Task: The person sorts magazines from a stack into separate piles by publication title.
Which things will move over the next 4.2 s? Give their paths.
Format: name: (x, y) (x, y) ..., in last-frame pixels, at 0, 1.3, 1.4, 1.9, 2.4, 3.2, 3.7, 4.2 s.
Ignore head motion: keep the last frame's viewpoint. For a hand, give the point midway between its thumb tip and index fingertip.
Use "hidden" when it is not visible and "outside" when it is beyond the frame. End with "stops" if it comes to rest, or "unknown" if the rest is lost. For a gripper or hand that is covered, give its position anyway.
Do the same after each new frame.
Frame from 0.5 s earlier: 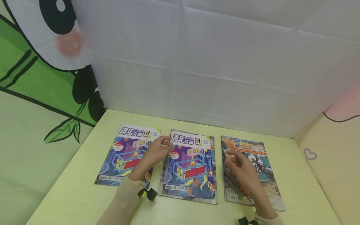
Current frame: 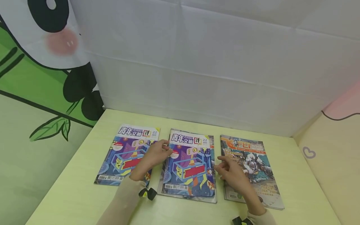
purple illustrated magazine: (189, 164) (195, 165) (195, 164) (196, 168) (197, 166) (196, 164) (192, 159) (180, 156)
left hand: (166, 146) (171, 149) (171, 149) (173, 154) (172, 154) (171, 152) (167, 147) (156, 144)
right hand: (211, 161) (210, 166) (210, 165) (211, 166) (211, 165) (211, 161) (208, 158) (196, 156)

